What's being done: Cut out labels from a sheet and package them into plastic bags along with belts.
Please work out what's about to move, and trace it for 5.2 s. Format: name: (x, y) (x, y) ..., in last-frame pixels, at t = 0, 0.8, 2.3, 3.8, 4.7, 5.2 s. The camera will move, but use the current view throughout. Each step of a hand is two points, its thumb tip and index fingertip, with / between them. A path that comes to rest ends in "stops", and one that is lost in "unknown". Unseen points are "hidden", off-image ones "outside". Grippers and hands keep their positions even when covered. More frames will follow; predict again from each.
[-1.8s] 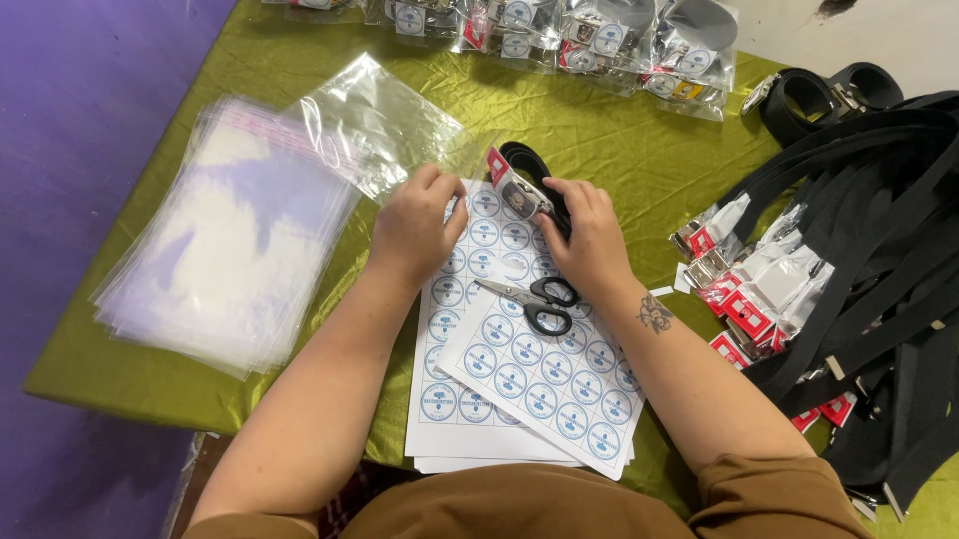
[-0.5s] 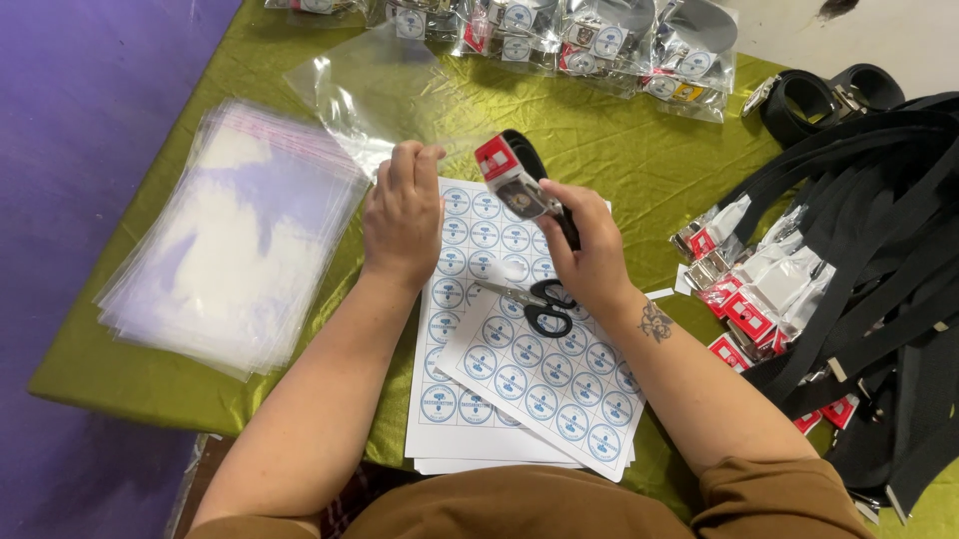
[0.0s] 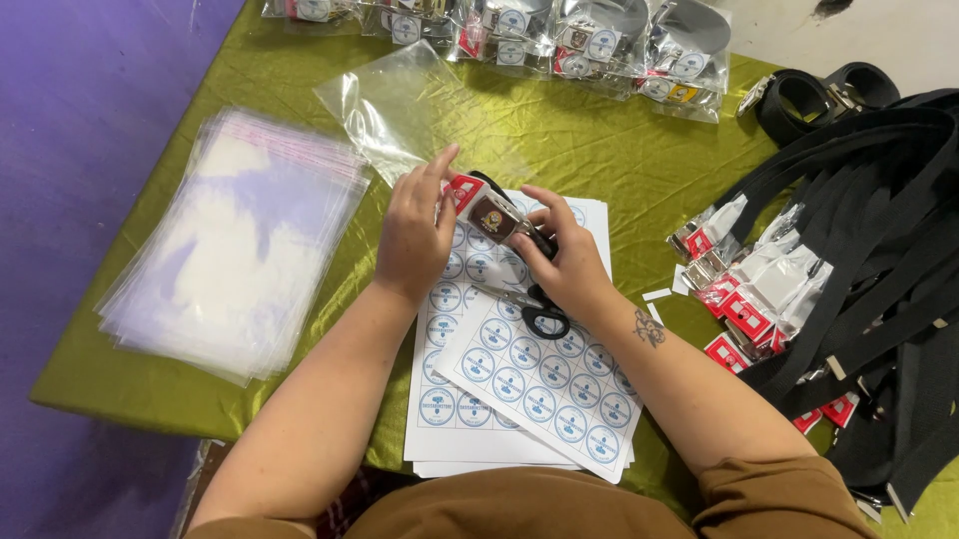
coiled black belt with red tag: (499, 217) (503, 232) (507, 224) (500, 173) (499, 169) (497, 178)
clear plastic bag: (405, 120) (423, 112) (427, 114) (445, 134) (471, 160) (504, 200)
left hand: (445, 195)/(457, 151) (468, 201)/(476, 207) (466, 185)/(463, 166) (479, 198)/(499, 186) (410, 185)/(489, 174) (431, 196)/(524, 201)
right hand: (516, 239)/(523, 188) (515, 247)/(531, 181) (529, 241)/(572, 169) (517, 245)/(520, 229) (520, 242)/(514, 226) (512, 248)/(511, 231)

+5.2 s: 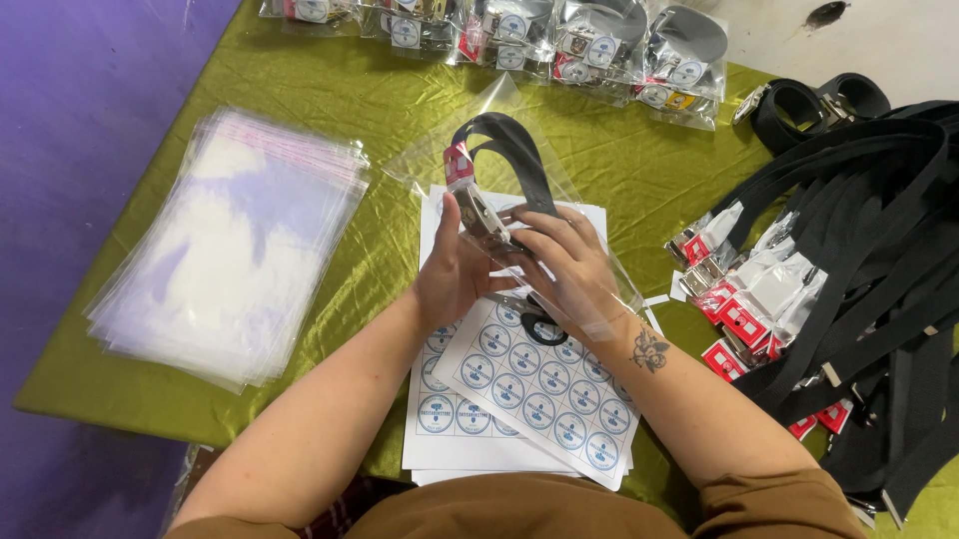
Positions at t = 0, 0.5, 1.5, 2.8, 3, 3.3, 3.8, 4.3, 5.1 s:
coiled black belt with red tag: (499, 180) (492, 199) (503, 202) (501, 208) (481, 190) (501, 180) stops
clear plastic bag: (506, 202) (503, 207) (530, 234) (524, 240) (509, 211) (527, 207) (535, 187) (540, 192) (536, 196)
left hand: (434, 197)/(525, 203) (382, 191)/(472, 169) (434, 195)/(517, 188) (467, 193)/(513, 191) (446, 179)/(492, 171) (497, 206)/(501, 194) (438, 190)/(426, 148) (425, 185)/(415, 209) (411, 185)/(409, 180)
right hand: (514, 250)/(513, 233) (498, 263)/(522, 246) (510, 265)/(521, 258) (494, 280)/(503, 249) (513, 253)/(530, 203) (542, 223)/(561, 187) (542, 216)/(552, 216) (592, 190)/(578, 172) (566, 217)/(560, 196)

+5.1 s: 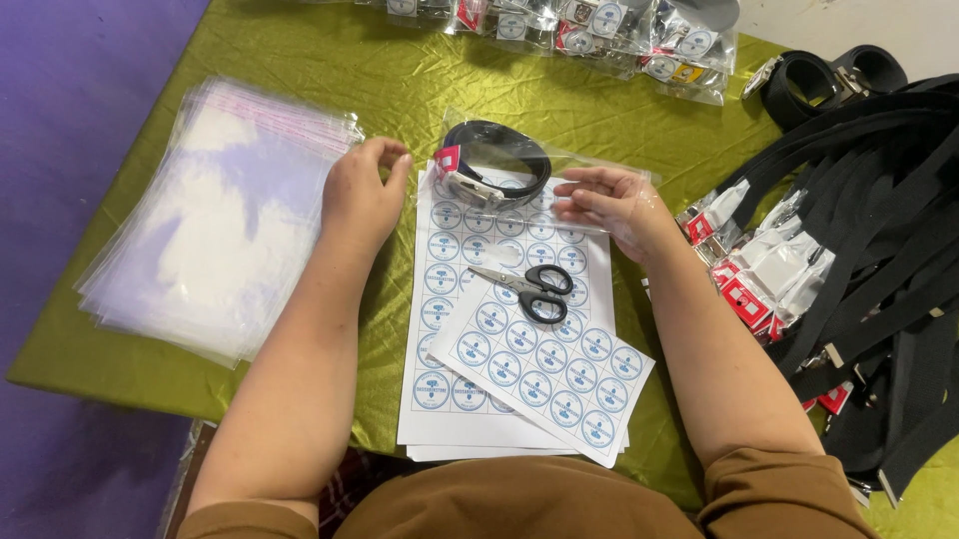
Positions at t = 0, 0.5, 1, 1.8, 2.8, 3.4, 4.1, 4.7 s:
coiled black belt with red tag: (493, 163) (493, 161) (475, 138) (447, 141) stops
clear plastic bag: (539, 175) (536, 176) (517, 139) (613, 121) stops
black-handled scissors: (529, 287) (529, 287) (529, 287) (624, 232) (716, 240) (593, 299) (584, 306) (588, 306)
narrow sheet of blue round labels: (542, 364) (542, 364) (542, 364) (553, 344) (622, 240) (506, 127) (518, 145) (534, 156)
left hand: (410, 162)/(408, 157) (465, 228)/(461, 141) (479, 187)/(459, 130) (514, 278)/(492, 254) (584, 299)/(583, 289) (500, 201)/(502, 195) (506, 200)/(507, 202) (524, 215)/(526, 219)
right hand: (571, 197)/(564, 175) (568, 193)/(550, 169) (660, 139)/(656, 116) (627, 265)/(631, 243) (657, 252)/(673, 249) (584, 349)/(565, 338) stops

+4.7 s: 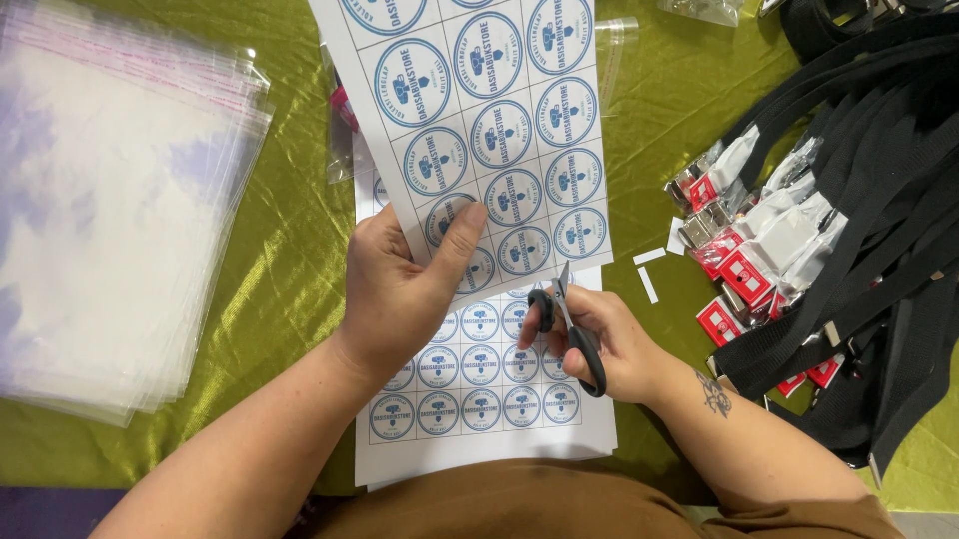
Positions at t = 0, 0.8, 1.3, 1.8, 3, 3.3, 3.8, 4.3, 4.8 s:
black-handled scissors: (566, 323) (562, 311) (559, 307) (559, 304) (565, 306) (565, 311) (571, 319) (576, 331) (579, 335)
narrow sheet of blue round labels: (487, 135) (484, 132) (484, 131) (481, 130) (506, 140) (507, 139) (515, 147) (521, 155) (530, 161)
left hand: (479, 200)/(482, 199) (475, 200)/(478, 204) (474, 197)/(474, 207) (474, 204)/(474, 207) (499, 237)/(487, 220) (498, 240)/(486, 221) (510, 248)/(501, 230) (517, 257)/(506, 235) (519, 269)/(508, 243)
right hand: (563, 365)/(529, 328) (548, 348)/(532, 330) (539, 341)/(535, 332) (534, 338)/(537, 334) (534, 335)/(537, 328) (535, 329)/(543, 329) (537, 326)/(546, 326) (536, 316)/(550, 319) (536, 314)/(547, 309)

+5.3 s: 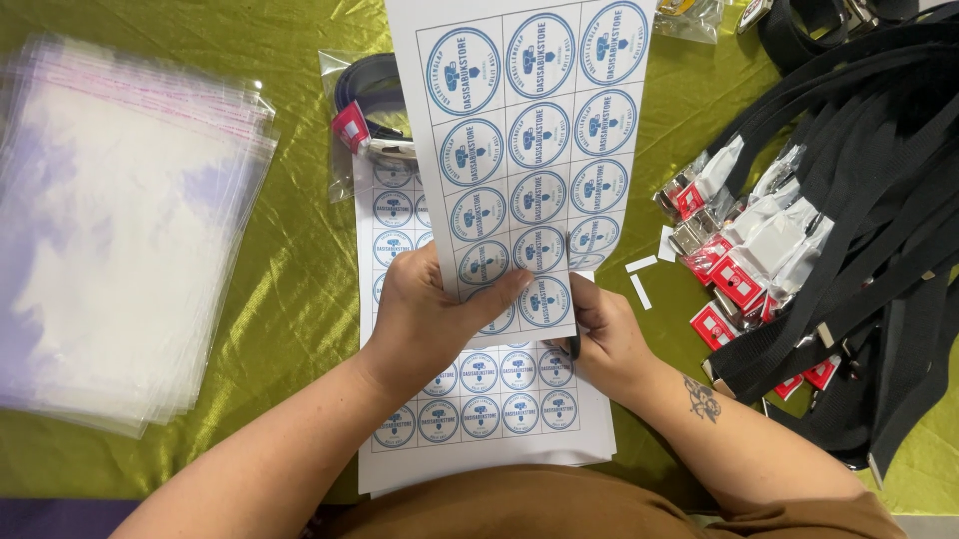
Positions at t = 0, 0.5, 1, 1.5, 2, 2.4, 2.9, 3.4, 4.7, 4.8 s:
black-handled scissors: (574, 343) (574, 253) (577, 250) hidden hidden hidden hidden hidden (575, 307) (575, 307)
narrow sheet of blue round labels: (527, 180) (535, 186) (540, 192) (545, 198) (548, 204) (513, 219) (517, 233) (518, 239) (530, 263) (531, 261)
left hand: (520, 280)/(507, 258) (524, 288)/(514, 267) (533, 292)/(523, 275) (538, 297)/(528, 278) (549, 297)/(532, 292) (512, 248)/(505, 253) (481, 251)/(483, 269) (480, 252)/(476, 280) (506, 261)/(491, 299) (507, 262)/(496, 294)
right hand: (528, 318)/(539, 309) (539, 315)/(536, 294) (538, 307)/(533, 289) (542, 302)/(535, 293) (545, 304)/(539, 302) (530, 316)/(526, 307) (529, 324)/(526, 311) (527, 319)/(526, 310) (533, 313)/(530, 307) (534, 311)/(533, 307)

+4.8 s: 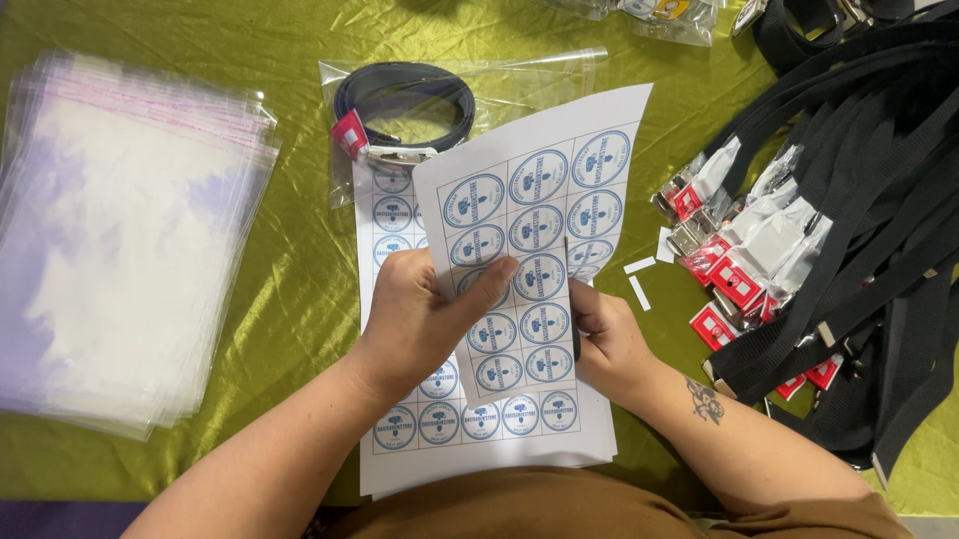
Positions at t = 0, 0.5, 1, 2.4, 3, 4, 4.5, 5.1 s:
black-handled scissors: (572, 307) (577, 306) (584, 320) (594, 253) (596, 249) (552, 319) stops
narrow sheet of blue round labels: (527, 262) (533, 272) (541, 277) (549, 304) (549, 305) (503, 358) (505, 356) (509, 363)
left hand: (504, 263)/(493, 295) (501, 276)/(498, 293) (516, 285)/(515, 289) (547, 297)/(546, 283) (542, 305)/(542, 284) (485, 248)/(481, 222) (487, 254)/(481, 220) (493, 263)/(493, 225)
right hand: (531, 311)/(531, 307) (536, 310)/(535, 306) (537, 314)/(534, 306) (551, 293)/(541, 296) (554, 295)/(545, 296) (540, 349)/(519, 333) (538, 346)/(525, 339) (538, 342)/(534, 339)

